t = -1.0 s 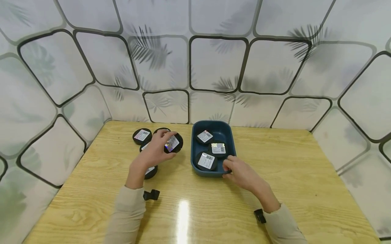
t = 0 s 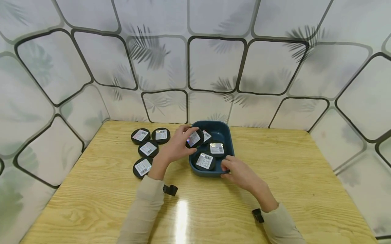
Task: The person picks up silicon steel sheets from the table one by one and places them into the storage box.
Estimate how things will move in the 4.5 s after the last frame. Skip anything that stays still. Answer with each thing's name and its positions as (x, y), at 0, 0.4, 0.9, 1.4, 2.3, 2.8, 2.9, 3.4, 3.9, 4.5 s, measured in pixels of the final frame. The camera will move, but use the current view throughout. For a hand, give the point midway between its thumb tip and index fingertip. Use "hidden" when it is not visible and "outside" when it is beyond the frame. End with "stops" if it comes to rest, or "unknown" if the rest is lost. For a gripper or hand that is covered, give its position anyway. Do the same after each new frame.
black disc with white label: (194, 139) (198, 137) (202, 135) stops
left hand: (197, 139) (202, 137) (205, 135) (207, 134) (208, 134) (208, 135) (208, 135) (207, 136) (207, 134) (196, 135)

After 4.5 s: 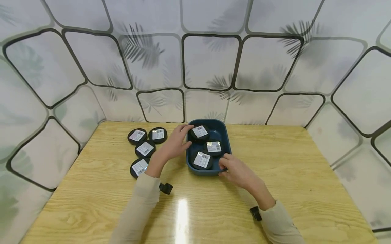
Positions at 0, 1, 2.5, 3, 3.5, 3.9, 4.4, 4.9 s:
left hand: (192, 134) (171, 136) (169, 133) (172, 136) (171, 138) (171, 138) (168, 139) (160, 140)

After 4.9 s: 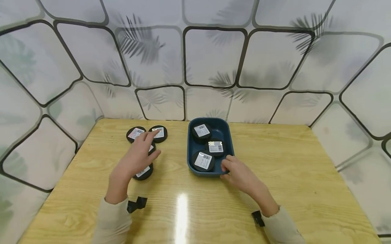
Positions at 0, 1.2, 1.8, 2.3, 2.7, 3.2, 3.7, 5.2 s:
left hand: (160, 140) (129, 169) (130, 172) (132, 174) (133, 175) (140, 170) (148, 167) (149, 168)

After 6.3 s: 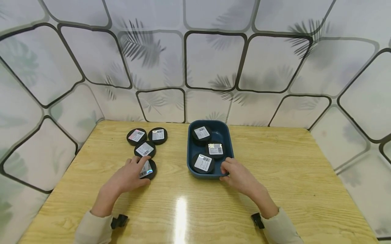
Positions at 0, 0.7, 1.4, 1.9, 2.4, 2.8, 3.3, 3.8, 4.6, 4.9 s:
black disc with white label: (145, 169) (141, 170) (142, 166) (145, 162) (148, 156) (152, 153) (159, 151) (166, 148) (178, 145) (184, 143)
left hand: (151, 169) (147, 169) (147, 164) (149, 161) (151, 156) (154, 153) (160, 151) (167, 149) (180, 146) (186, 144)

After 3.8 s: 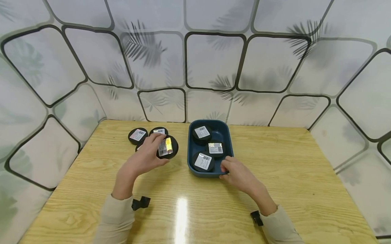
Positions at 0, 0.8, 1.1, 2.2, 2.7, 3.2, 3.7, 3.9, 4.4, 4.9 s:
black disc with white label: (166, 147) (178, 144) (185, 142) (204, 144) (212, 142) (216, 143) stops
left hand: (168, 148) (180, 144) (187, 143) (205, 145) (213, 142) (218, 143) (218, 145) stops

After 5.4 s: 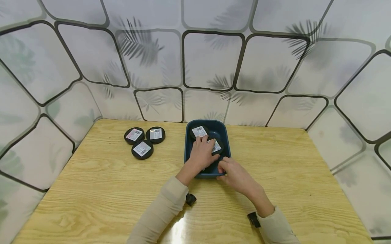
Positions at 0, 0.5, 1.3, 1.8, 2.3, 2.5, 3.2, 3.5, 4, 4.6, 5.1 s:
left hand: (216, 148) (217, 147) (215, 147) (210, 147) (203, 146) (202, 147) (196, 145) (192, 143) (179, 138) (159, 133) (144, 130)

